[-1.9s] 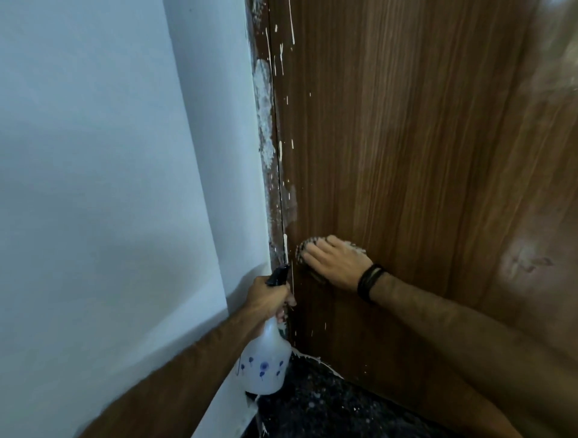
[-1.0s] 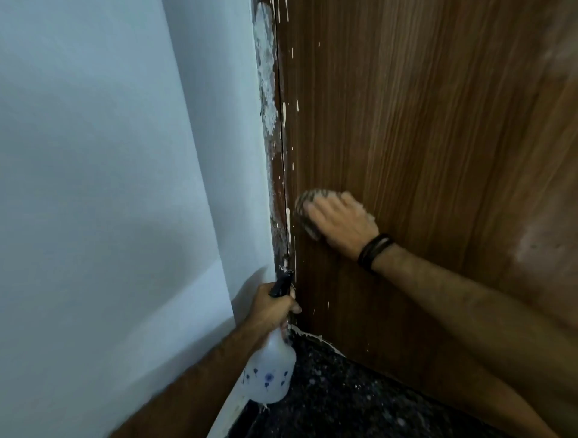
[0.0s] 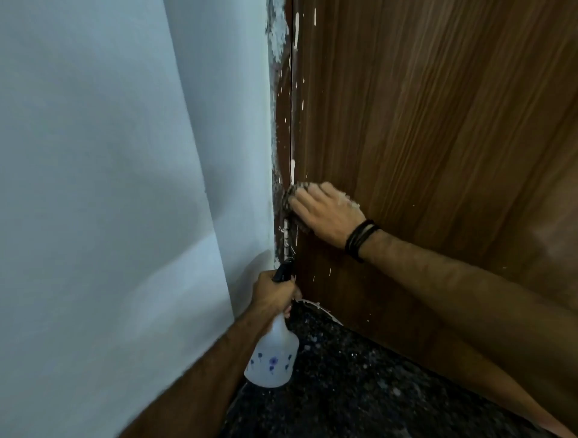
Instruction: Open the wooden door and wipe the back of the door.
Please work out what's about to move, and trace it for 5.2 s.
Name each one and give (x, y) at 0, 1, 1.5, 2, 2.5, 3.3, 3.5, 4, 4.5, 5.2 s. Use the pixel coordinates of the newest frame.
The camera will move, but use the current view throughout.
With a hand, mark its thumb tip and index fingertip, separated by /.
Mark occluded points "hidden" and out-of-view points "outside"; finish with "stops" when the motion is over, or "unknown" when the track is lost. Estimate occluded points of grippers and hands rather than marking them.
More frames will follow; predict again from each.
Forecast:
white spray bottle with black nozzle: (274, 343) (260, 370) (261, 376) (273, 380) (285, 387) (338, 386) (344, 394) (358, 391) (417, 428) (434, 427)
checkered cloth: (305, 198) (307, 259) (301, 266) (331, 270) (373, 311) (448, 311) (429, 326) (454, 334) (535, 401) (534, 401)
left hand: (294, 296)/(295, 291) (291, 330)/(290, 319) (291, 336)/(291, 326) (306, 341)/(307, 331) (323, 353)/(323, 340) (384, 355)/(385, 340) (391, 365)/(394, 351) (409, 363)/(412, 350) (481, 414)/(489, 407) (492, 412)/(498, 400)
right hand: (309, 211)/(296, 198) (307, 268)/(303, 261) (299, 273)/(296, 268) (337, 281)/(331, 267) (376, 329)/(382, 311) (441, 312)/(464, 317) (426, 332)/(440, 335) (451, 339)/(468, 342) (539, 400)/(558, 413) (541, 404)/(551, 411)

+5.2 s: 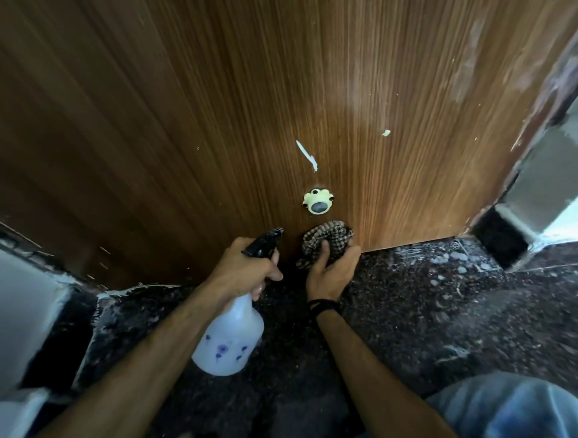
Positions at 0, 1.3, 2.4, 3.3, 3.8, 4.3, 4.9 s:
white spray bottle with black nozzle: (231, 326) (267, 318) (264, 315) (289, 304) (317, 302) (345, 279) (356, 288)
checkered cloth: (325, 241) (360, 213) (334, 193) (354, 215) (393, 197) (410, 174) (470, 179)
left hand: (277, 277)/(274, 264) (311, 267)/(311, 256) (306, 260)/(303, 247) (335, 258)/(334, 246) (368, 266)/(369, 255) (398, 238)/(400, 226) (411, 252)/(413, 240)
right hand: (327, 240)/(339, 240) (364, 208)/(382, 205) (339, 198)/(344, 184) (355, 215)/(365, 215) (395, 204)/(411, 203) (412, 182)/(432, 176) (480, 184)/(499, 180)

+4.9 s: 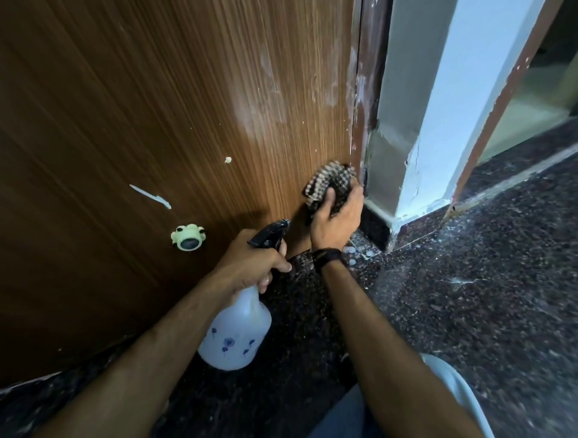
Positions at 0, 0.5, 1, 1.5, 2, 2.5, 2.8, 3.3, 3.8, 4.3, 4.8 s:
white spray bottle with black nozzle: (238, 321) (253, 316) (267, 315) (266, 317) (262, 321) (251, 325) (257, 316) (226, 299) (149, 296) (120, 295) (150, 198)
checkered cloth: (329, 185) (350, 188) (347, 200) (345, 221) (328, 212) (345, 204) (345, 190) (279, 169) (204, 159) (248, 138) (272, 114)
left hand: (286, 268)/(284, 256) (301, 269)/(301, 257) (317, 267)/(316, 257) (314, 269)/(312, 259) (310, 272)/(309, 261) (298, 275)/(298, 263) (307, 266)/(306, 254) (269, 239)/(263, 227) (201, 217)/(193, 203) (188, 214)/(185, 197) (230, 136)/(231, 112)
right hand: (336, 188)/(351, 182) (354, 189)/(367, 187) (351, 201)/(368, 197) (349, 224)/(360, 221) (332, 215)/(344, 214) (346, 211)/(358, 200) (347, 194)/(356, 186) (283, 184)/(286, 163) (220, 177)/(204, 153) (258, 145)/(268, 119) (267, 131)/(274, 93)

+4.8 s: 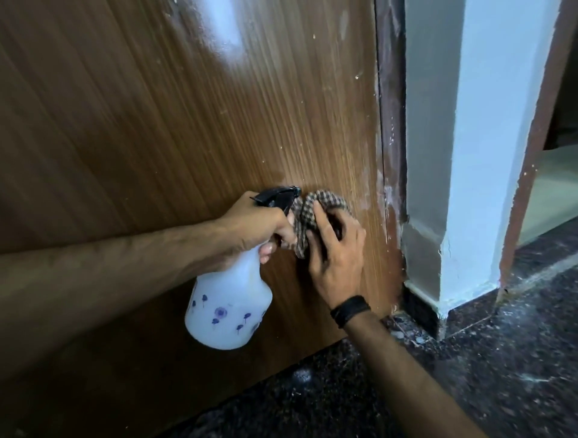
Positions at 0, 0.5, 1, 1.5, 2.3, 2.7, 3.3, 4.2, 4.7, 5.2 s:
white spray bottle with black nozzle: (234, 289) (251, 288) (277, 282) (284, 279) (291, 283) (293, 288) (290, 321) (287, 326) (273, 305) (283, 217)
checkered cloth: (319, 218) (332, 211) (357, 217) (374, 206) (383, 228) (383, 251) (386, 280) (378, 240) (353, 226) (363, 167)
left hand: (291, 241)/(293, 225) (308, 245)/(305, 234) (335, 243)/(333, 234) (340, 242)/(338, 233) (352, 252)/(354, 238) (357, 259)/(360, 245) (354, 295)/(357, 282) (350, 296)/(353, 285) (333, 265)/(332, 253) (351, 169)/(349, 157)
right hand: (316, 230)/(320, 203) (332, 230)/(339, 194) (351, 229)/(365, 201) (358, 220)/(377, 189) (378, 234)/(395, 208) (379, 266)/(398, 238) (383, 288)/(405, 272) (381, 248)/(396, 239) (337, 248)/(353, 216) (354, 184)/(369, 154)

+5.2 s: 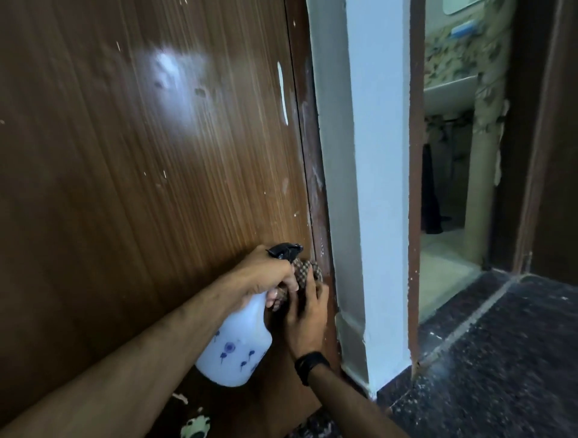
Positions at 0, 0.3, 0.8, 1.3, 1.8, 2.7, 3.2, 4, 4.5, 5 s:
white spray bottle with black nozzle: (238, 331) (252, 322) (275, 307) (276, 288) (273, 277) (269, 285) (292, 247) (285, 213) (280, 218) (197, 233)
checkered cloth: (302, 275) (308, 230) (313, 216) (307, 190) (316, 201) (308, 196) (298, 140) (309, 124) (293, 69) (217, 111)
left hand: (292, 287)/(290, 278) (298, 278)/(297, 272) (313, 259)/(313, 256) (303, 241)/(303, 239) (302, 231)/(304, 226) (299, 235)/(301, 230) (308, 187)/(309, 185) (304, 155)/(307, 151) (289, 152)/(290, 146) (213, 166)/(215, 160)
right hand: (295, 290)/(306, 264) (307, 242)/(321, 223) (312, 240)/(324, 211) (311, 207)/(319, 181) (312, 223)/(319, 193) (310, 226)/(314, 183) (310, 158)/(309, 122) (305, 159)/(305, 116) (303, 80)/(304, 53) (231, 139)/(220, 97)

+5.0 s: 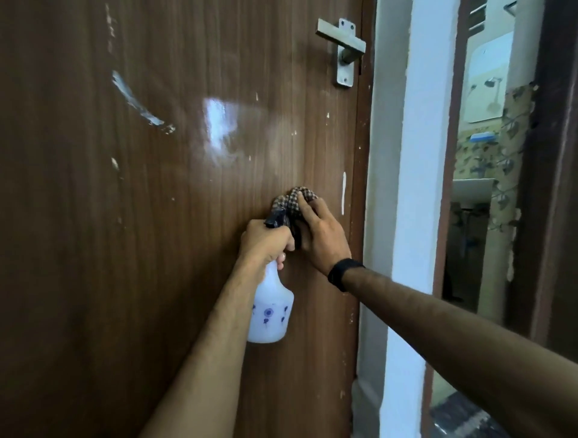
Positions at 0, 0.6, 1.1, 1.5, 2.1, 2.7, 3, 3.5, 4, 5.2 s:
white spray bottle with black nozzle: (269, 296) (168, 287) (72, 275) (31, 280) outside outside outside outside outside outside
checkered cloth: (294, 204) (201, 184) (144, 136) (97, 102) outside outside outside outside outside outside
left hand: (291, 248)/(293, 244) (189, 223)/(194, 219) (94, 194)/(98, 183) (57, 198)/(58, 185) outside outside outside outside outside outside
right hand: (300, 225)/(299, 195) (205, 207)/(201, 171) (149, 157)/(138, 101) (98, 101)/(87, 52) outside outside outside outside outside outside

